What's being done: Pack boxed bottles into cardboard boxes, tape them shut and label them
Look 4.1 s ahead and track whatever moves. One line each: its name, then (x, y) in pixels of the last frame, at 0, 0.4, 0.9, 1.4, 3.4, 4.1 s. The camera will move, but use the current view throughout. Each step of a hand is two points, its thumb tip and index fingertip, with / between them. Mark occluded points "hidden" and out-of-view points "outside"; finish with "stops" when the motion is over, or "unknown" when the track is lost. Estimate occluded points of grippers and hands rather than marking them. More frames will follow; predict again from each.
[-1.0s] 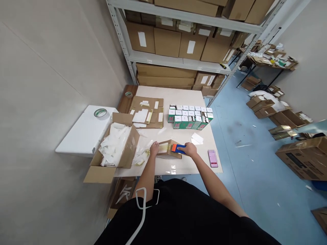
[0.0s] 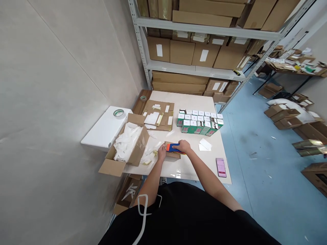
small cardboard box: (173, 151) (181, 151) (179, 152) (179, 151) (178, 148) (185, 141)
orange and blue tape dispenser: (173, 148) (180, 148) (178, 149) (190, 152) (205, 161) (205, 161)
left hand: (164, 145)/(167, 145) (173, 143)/(175, 143) (173, 143)/(173, 143) (173, 144)/(174, 145) (172, 144)/(173, 145) (177, 143)/(177, 141)
right hand: (173, 147)/(178, 146) (180, 147)/(186, 147) (179, 148)/(184, 147) (191, 151)/(196, 152) (180, 153)/(184, 146) (189, 148)/(193, 143)

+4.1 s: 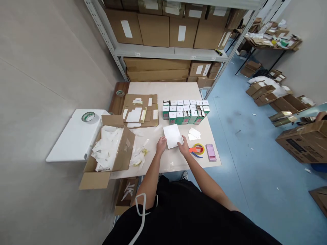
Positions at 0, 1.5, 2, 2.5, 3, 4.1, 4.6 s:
small cardboard box: (173, 136) (167, 136) (162, 137) (168, 136) (174, 135) stops
left hand: (165, 139)/(165, 137) (165, 148)/(164, 141) (162, 145)/(160, 139) unknown
right hand: (178, 143)/(182, 136) (169, 146)/(169, 139) (166, 144)/(166, 137) (191, 135)/(192, 130) (195, 135)/(197, 131) (195, 140)/(193, 133) (197, 135)/(200, 136)

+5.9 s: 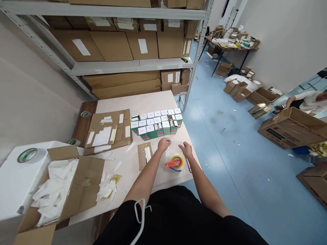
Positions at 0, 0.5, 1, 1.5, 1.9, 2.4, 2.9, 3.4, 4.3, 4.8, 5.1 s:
white adhesive label: (175, 145) (170, 147) (172, 142) (185, 144) (189, 140) (173, 140) (154, 146) (155, 147) (162, 150) (161, 153) (157, 152)
white label sheet: (172, 146) (168, 147) (167, 140) (164, 151) (163, 150) (164, 156) stops
left hand: (170, 143)/(171, 142) (166, 145)/(166, 143) (168, 140)/(169, 135) (171, 148)/(170, 147) (169, 142)/(168, 143) (163, 135)/(165, 138) (155, 145)/(155, 145) (156, 148)/(155, 147) (164, 150)/(165, 149) (162, 153)/(163, 155) (151, 153)/(153, 159)
right hand: (179, 145)/(181, 147) (170, 152)/(172, 142) (175, 144)/(178, 148) (186, 144)/(187, 145) (194, 141)/(195, 144) (182, 143)/(181, 143) (169, 150)/(166, 143) (168, 152)/(166, 151) stops

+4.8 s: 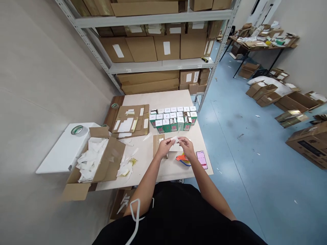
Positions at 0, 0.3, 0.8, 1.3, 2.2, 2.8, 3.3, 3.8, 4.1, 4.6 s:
white adhesive label: (174, 141) (170, 140) (152, 145) (59, 197) outside (76, 189) (152, 143) (157, 144) (159, 144) (159, 145)
left hand: (175, 140)/(175, 143) (165, 139)/(165, 145) (143, 147)/(146, 147) (49, 212)/(61, 205) outside (83, 198)/(82, 192) (150, 154)/(145, 147) (153, 150)/(151, 151) (154, 150)/(153, 150) (155, 152)/(155, 152)
right hand: (179, 141)/(179, 142) (178, 141)/(179, 142) (159, 144)/(161, 146) (113, 175)/(120, 173) outside/(67, 242) (82, 191)/(88, 196) (152, 149)/(156, 151) (160, 148)/(162, 149) (162, 150)/(165, 147) (163, 151)/(165, 149)

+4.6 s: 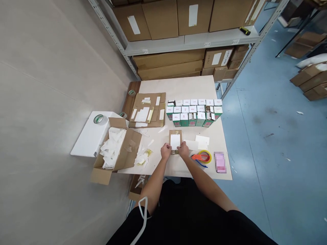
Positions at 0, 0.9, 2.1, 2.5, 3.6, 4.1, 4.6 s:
small cardboard box: (175, 142) (169, 142) (161, 136) (154, 145) outside outside outside
white adhesive label: (175, 141) (165, 142) hidden hidden hidden hidden hidden
left hand: (170, 147)/(170, 147) (167, 150)/(167, 143) (149, 150)/(147, 141) (145, 166)/(139, 158) outside unknown
right hand: (179, 147)/(181, 145) (172, 148)/(172, 147) (162, 147)/(165, 140) (157, 158)/(158, 148) unknown

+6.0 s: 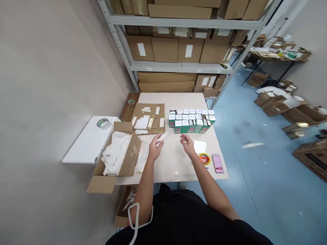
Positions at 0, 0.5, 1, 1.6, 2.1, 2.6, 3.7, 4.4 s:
orange and blue tape dispenser: (204, 159) (204, 159) (202, 158) (200, 156) (191, 151) (175, 148) (160, 142) (119, 142)
left hand: (163, 140)/(162, 133) (169, 137)/(170, 132) (176, 143)/(176, 138) (186, 151)/(185, 147) (186, 144)/(186, 140) (167, 147)/(167, 146) (137, 145)/(130, 134) (66, 165)/(68, 158)
right hand: (181, 140)/(181, 134) (190, 144)/(192, 140) unknown

